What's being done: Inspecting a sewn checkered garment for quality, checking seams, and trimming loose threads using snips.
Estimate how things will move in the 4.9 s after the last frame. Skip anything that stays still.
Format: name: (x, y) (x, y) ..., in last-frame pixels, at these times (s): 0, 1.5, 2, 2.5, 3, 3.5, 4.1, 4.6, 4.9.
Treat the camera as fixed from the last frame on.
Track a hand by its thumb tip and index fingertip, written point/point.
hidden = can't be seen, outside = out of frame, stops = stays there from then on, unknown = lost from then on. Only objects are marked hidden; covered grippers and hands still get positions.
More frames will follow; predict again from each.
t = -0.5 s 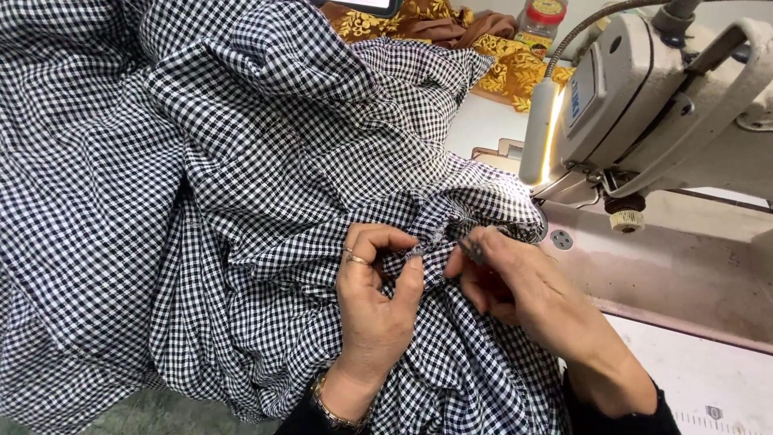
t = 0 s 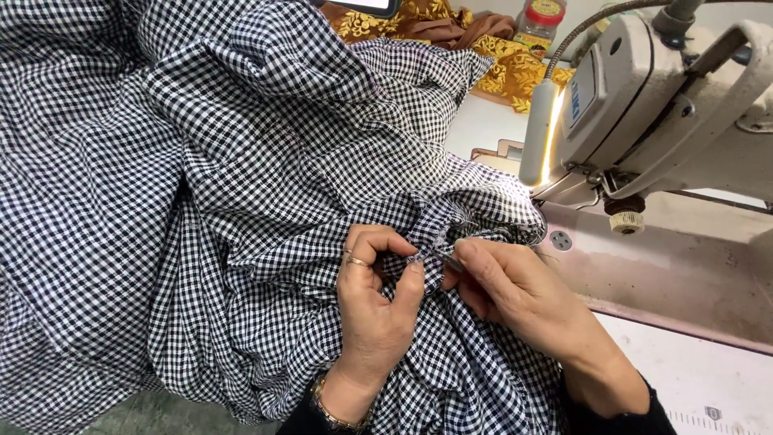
black-and-white checkered garment: (272, 211) (185, 207) (179, 218) (165, 250) (163, 248) (142, 244) (219, 233) (267, 239) (298, 225)
red thread snips: (457, 262) hidden hidden hidden outside stops
left hand: (416, 263)/(410, 253) (430, 256)/(416, 252) (409, 295)/(399, 259) (405, 277)/(402, 250) (425, 295)/(418, 284) (417, 314)/(419, 272) (410, 298)/(424, 262) (397, 281)/(412, 246) (395, 279)/(408, 243)

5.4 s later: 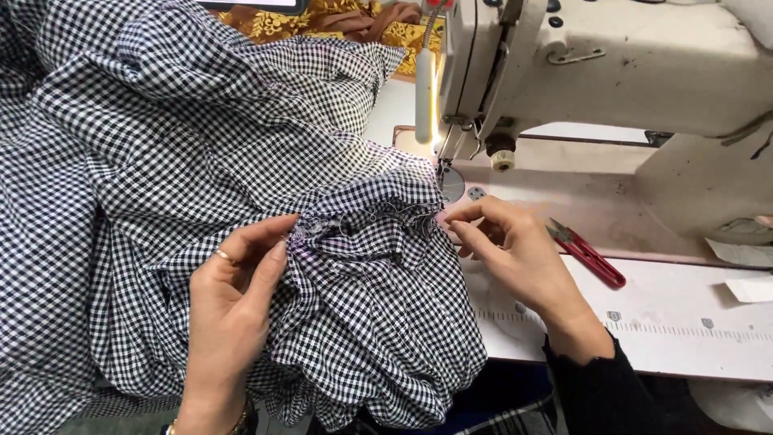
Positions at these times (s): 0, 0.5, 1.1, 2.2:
black-and-white checkered garment: (211, 205) (217, 203) (218, 206) (194, 218)
left hand: (285, 249)/(290, 219) (281, 249)/(286, 219) (280, 250)/(285, 222) (251, 255)/(256, 232)
right hand: (450, 226)/(434, 224) (449, 230)/(434, 226) (445, 239)/(440, 239) (464, 249)/(460, 245)

